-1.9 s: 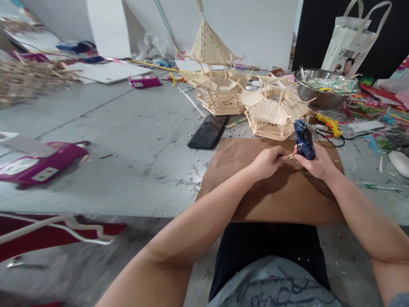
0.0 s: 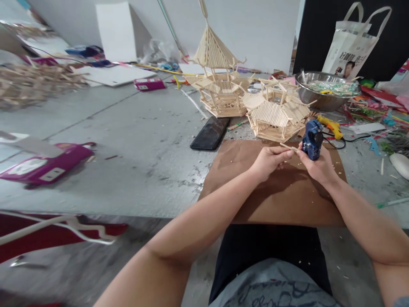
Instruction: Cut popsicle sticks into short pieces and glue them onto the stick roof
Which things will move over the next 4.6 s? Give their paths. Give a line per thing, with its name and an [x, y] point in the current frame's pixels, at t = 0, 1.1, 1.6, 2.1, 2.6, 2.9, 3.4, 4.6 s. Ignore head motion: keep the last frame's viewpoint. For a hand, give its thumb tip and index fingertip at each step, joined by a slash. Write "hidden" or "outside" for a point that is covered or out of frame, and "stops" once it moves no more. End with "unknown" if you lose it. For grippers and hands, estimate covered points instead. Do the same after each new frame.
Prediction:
blue hand cutter: [312, 142] [299, 150] [304, 146] [300, 147] [302, 146] [301, 146] [300, 147] [311, 141]
thin wooden stick: [289, 148] [284, 149] [284, 150] [289, 157] [289, 153] [289, 154] [291, 156] [294, 153]
left hand: [296, 154]/[295, 154] [295, 154]/[287, 159] [296, 157]/[289, 160] [289, 164]/[287, 169] [290, 162]/[288, 168] [290, 163]/[290, 141] [295, 165]/[287, 134] [297, 164]/[292, 139]
right hand: [298, 151]/[300, 149] [289, 161]/[293, 150] [295, 159]/[296, 156] stops

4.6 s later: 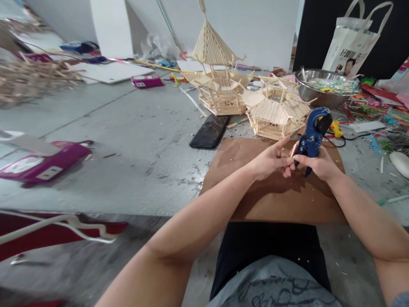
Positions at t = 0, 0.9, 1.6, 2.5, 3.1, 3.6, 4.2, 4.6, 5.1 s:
blue hand cutter: [312, 139] [309, 137] [299, 147] [295, 151] [304, 142] [305, 144] [303, 148] [300, 149] [298, 153]
thin wooden stick: [294, 151] [294, 153] [286, 148] [285, 149] [282, 141] [281, 141] [281, 142] [282, 145] [284, 145]
left hand: [297, 162]/[292, 137] [296, 159]/[293, 154] [293, 156]/[288, 157] [294, 158]/[291, 160] [284, 152]/[284, 156] unknown
right hand: [293, 158]/[294, 154] [293, 154]/[297, 153] [289, 162]/[292, 147] [290, 163]/[291, 147] [304, 155]/[303, 140] [313, 156]/[306, 141] [311, 160]/[303, 146] [310, 162]/[301, 148] [309, 162]/[301, 149]

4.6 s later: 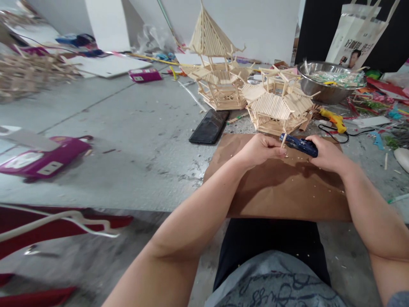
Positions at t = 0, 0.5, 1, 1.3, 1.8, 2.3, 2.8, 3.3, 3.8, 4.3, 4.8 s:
left hand: [286, 153]/[286, 157] [284, 157]/[284, 156] [282, 158]/[283, 155] [282, 158]/[284, 154] [282, 158]/[283, 154] [286, 155]/[283, 153] [285, 148]/[283, 150] [277, 150]/[280, 145] [280, 143]/[278, 151] stops
right hand: [312, 158]/[303, 144] [311, 158]/[302, 145] [313, 156]/[306, 144] [313, 157]/[307, 145] [313, 157]/[306, 148] [308, 159]/[305, 152] [304, 158]/[304, 153] [304, 156]/[306, 151] [301, 157]/[303, 151] stops

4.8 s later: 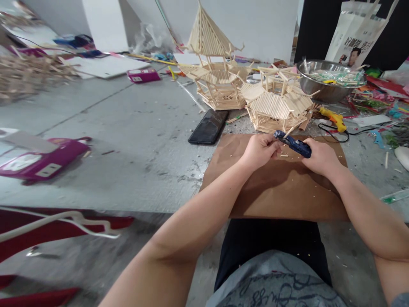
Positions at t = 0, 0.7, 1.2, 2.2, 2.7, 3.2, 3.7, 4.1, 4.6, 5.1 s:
left hand: [280, 144]/[278, 152] [280, 145]/[279, 151] [283, 144]/[279, 152] [287, 145]/[279, 153] [283, 145]/[280, 151] [283, 143]/[281, 150] [280, 141]/[277, 151] [287, 140]/[279, 150] [284, 142]/[279, 152] [279, 143]/[279, 151]

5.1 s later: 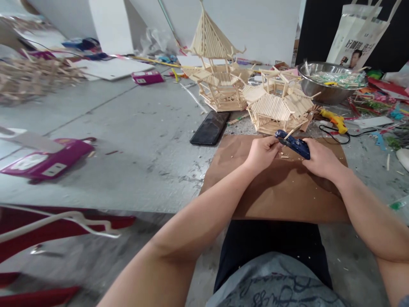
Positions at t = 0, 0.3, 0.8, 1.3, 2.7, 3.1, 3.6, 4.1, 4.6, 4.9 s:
left hand: [280, 144]/[280, 152] [280, 144]/[281, 150] [285, 144]/[281, 156] [284, 144]/[282, 154] [276, 143]/[280, 148] [278, 144]/[282, 149] [279, 144]/[284, 145] [280, 143]/[281, 150] [279, 144]/[284, 144] [282, 143]/[282, 153]
right hand: [304, 159]/[301, 145] [305, 159]/[299, 144] [305, 158]/[298, 141] [305, 159]/[297, 140] [302, 160]/[299, 135] stops

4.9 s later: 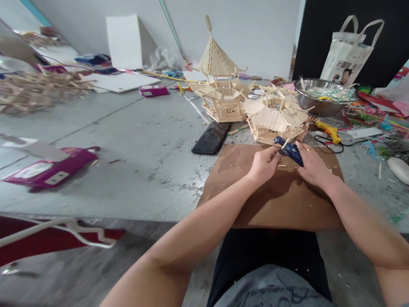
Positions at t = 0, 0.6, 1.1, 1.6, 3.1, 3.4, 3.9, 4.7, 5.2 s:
blue hand cutter: [291, 152] [290, 152] [308, 156] [311, 150] stops
thin wooden stick: [284, 145] [281, 145] [285, 148] [287, 160] stops
left hand: [279, 152]/[279, 161] [285, 150]/[279, 160] [283, 155]/[279, 165] [287, 162]/[284, 170] [284, 163]/[279, 169] [283, 163]/[279, 169] [284, 161]/[283, 162] [281, 164]/[279, 166] [284, 162]/[281, 167]
right hand: [301, 166]/[294, 142] [301, 166]/[294, 143] [302, 161]/[309, 145] [289, 160]/[288, 159] [289, 161]/[293, 164] [290, 161]/[293, 165] [290, 160]/[290, 161] [291, 162]/[291, 166] [289, 160]/[290, 164]

